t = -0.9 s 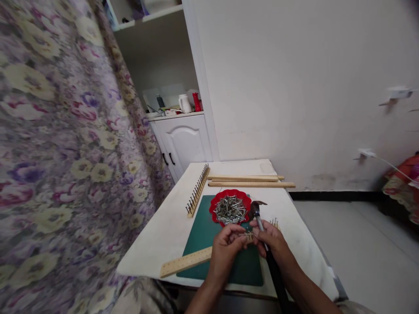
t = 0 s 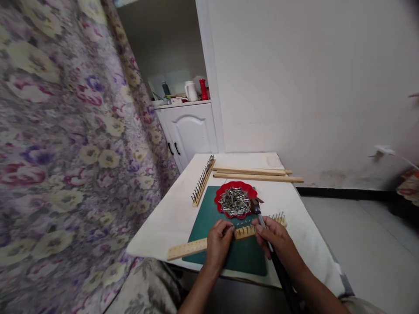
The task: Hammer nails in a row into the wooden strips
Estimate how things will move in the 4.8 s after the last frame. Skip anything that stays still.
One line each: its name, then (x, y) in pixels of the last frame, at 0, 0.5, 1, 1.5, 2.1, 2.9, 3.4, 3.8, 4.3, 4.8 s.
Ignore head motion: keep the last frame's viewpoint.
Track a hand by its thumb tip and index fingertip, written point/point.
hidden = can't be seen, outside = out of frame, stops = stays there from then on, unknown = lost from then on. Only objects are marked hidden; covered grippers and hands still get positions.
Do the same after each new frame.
claw hammer with black handle: (268, 242) (264, 243) (250, 248) (250, 246) (251, 246) (250, 248) (280, 230) (281, 228) (277, 230) (272, 234)
left hand: (233, 227)/(235, 231) (233, 228)/(236, 233) (232, 230)/(233, 237) (232, 230)/(232, 237) (232, 231)/(233, 237) (232, 230)/(232, 237) (236, 208)/(240, 209) (244, 206)/(246, 208) (240, 202)/(243, 205) (249, 226)/(253, 231)
right hand: (256, 223)/(255, 225) (253, 226)/(250, 231) (241, 231)/(238, 239) (240, 231)/(236, 238) (242, 231)/(238, 238) (240, 232)/(238, 239) (274, 208)/(267, 210) (274, 207)/(267, 210) (268, 208)/(263, 213) (258, 216)/(259, 215)

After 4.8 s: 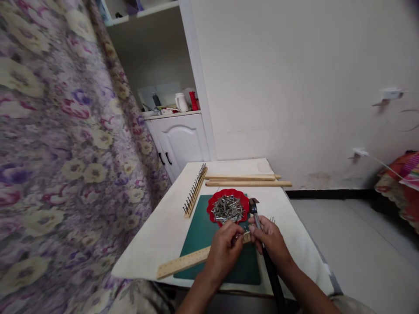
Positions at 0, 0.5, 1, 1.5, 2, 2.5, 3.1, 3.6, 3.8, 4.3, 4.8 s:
claw hammer with black handle: (263, 242) (262, 243) (260, 245) (264, 246) (262, 248) (261, 249) (247, 262) (247, 261) (245, 262) (256, 251) (270, 244)
steel nail: (244, 233) (244, 234) (243, 236) (224, 241) (229, 243) (230, 242) hidden hidden hidden (228, 244) hidden
left hand: (241, 235)/(245, 240) (244, 237)/(244, 238) (241, 243)/(246, 245) (222, 241)/(224, 245) (227, 244)/(229, 246) (228, 244)/(231, 247) (227, 246)/(230, 253) (228, 245)/(229, 253) (227, 246)/(229, 254) (227, 247)/(231, 246) (212, 259)/(213, 250)
right hand: (249, 224)/(251, 223) (251, 228)/(249, 225) (248, 232)/(244, 231) (251, 230)/(248, 229) (248, 233)/(247, 231) (247, 234)/(247, 232) (236, 247)/(234, 256) (236, 246)/(235, 254) (236, 247)/(235, 255) (246, 236)/(241, 241) (261, 224)/(254, 227)

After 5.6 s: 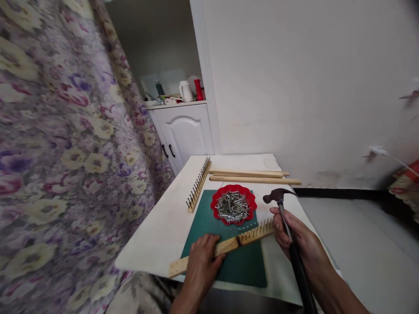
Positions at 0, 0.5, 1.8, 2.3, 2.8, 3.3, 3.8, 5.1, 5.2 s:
claw hammer with black handle: (289, 236) (287, 232) (273, 249) (276, 247) (270, 250) (265, 252) (264, 254) (250, 260) (253, 257)
steel nail: hidden hidden (253, 236) (235, 235) (234, 236) (234, 236) (235, 237) hidden hidden
left hand: (222, 255)/(222, 240) (243, 208)/(244, 208) (252, 242)/(256, 249) (234, 235)/(233, 238) (233, 235)/(234, 238) (232, 235)/(235, 238) (233, 236)/(236, 238) (233, 238)/(232, 247) (233, 238)/(233, 245)
right hand: (285, 213)/(275, 210) (280, 212)/(272, 213) (256, 227)/(255, 223) (264, 222)/(261, 223) (256, 230)/(254, 231) (253, 231)/(250, 236) (250, 234)/(248, 237) (240, 241)/(239, 250) (242, 240)/(240, 249)

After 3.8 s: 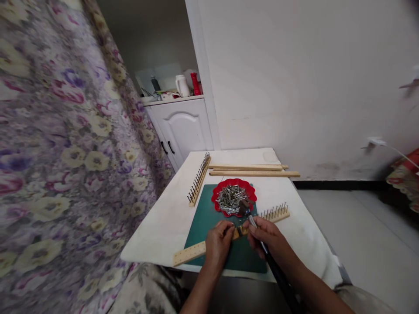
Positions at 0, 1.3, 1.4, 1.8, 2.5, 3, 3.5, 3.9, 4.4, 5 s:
claw hammer with black handle: (262, 242) (249, 248) (252, 246) (268, 235) (275, 225) (275, 227) (268, 236) stops
steel nail: hidden hidden hidden hidden hidden hidden (248, 224) (247, 227) (234, 224) (234, 231)
left hand: (232, 228)/(235, 229) (232, 230)/(232, 238) (232, 229)/(233, 236) (227, 227)/(231, 226) (242, 199)/(244, 202) (237, 197)/(241, 197) (246, 228)/(248, 230) (245, 229)/(243, 226) (229, 224)/(230, 224) (233, 231)/(235, 234)
right hand: (249, 225)/(247, 228) (239, 232)/(239, 240) (241, 230)/(239, 239) (258, 213)/(254, 219) (269, 204)/(263, 209) (267, 206)/(262, 211) (253, 218)/(256, 217) (257, 221)/(253, 218) (253, 223)/(254, 222) (254, 222)/(255, 222)

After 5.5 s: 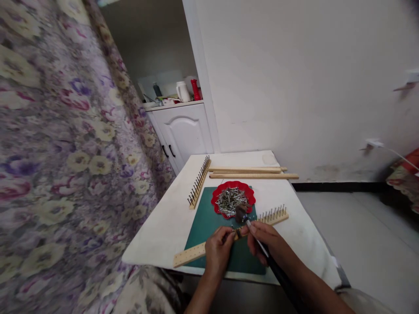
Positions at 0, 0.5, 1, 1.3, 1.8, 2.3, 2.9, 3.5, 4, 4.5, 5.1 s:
claw hammer with black handle: (259, 244) (251, 251) (250, 251) (257, 246) (277, 229) (274, 227) (273, 229) (268, 235) (266, 239) (262, 240) (260, 241)
steel nail: hidden hidden hidden hidden hidden hidden hidden (251, 223) (248, 225) (227, 231) (229, 232)
left hand: (233, 234)/(235, 236) (233, 234)/(234, 239) (233, 235)/(234, 239) (233, 235)/(236, 237) (232, 210)/(234, 210) (244, 202)/(245, 207) (241, 200)/(243, 203) (249, 225)/(253, 229) (246, 228)/(247, 230) (226, 229)/(228, 234) (228, 231)/(230, 236)
right hand: (249, 225)/(246, 234) (241, 236)/(239, 244) (240, 237)/(239, 245) (246, 229)/(244, 236) (269, 208)/(265, 213) (266, 207)/(262, 213) (264, 209)/(261, 216) (255, 217)/(256, 217) (251, 224)/(251, 223) (250, 225)/(250, 228) (247, 228)/(248, 230)

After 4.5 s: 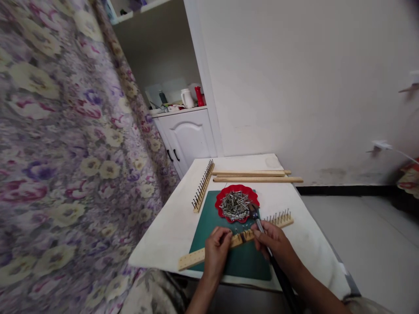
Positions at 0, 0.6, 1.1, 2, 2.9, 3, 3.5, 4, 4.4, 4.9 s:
claw hammer with black handle: (266, 244) (264, 245) (255, 252) (249, 255) (283, 234) (282, 233) (279, 225) (278, 229) (274, 233) (266, 242)
steel nail: hidden hidden hidden hidden hidden hidden hidden (249, 198) (236, 195) (247, 227)
left hand: (231, 232)/(232, 238) (232, 235)/(234, 240) (233, 236)/(235, 242) (232, 238)/(233, 246) (229, 217)/(233, 218) (234, 208)/(238, 209) (243, 196)/(245, 196) (242, 200)/(245, 201) (234, 198)/(233, 199) (244, 226)/(240, 227)
right hand: (254, 229)/(254, 232) (251, 232)/(252, 234) (245, 236)/(243, 243) (239, 241)/(238, 247) (275, 213)/(268, 215) (274, 212)/(267, 215) (273, 209)/(266, 213) (271, 212)/(266, 216) (263, 215)/(261, 219) (252, 224)/(252, 223)

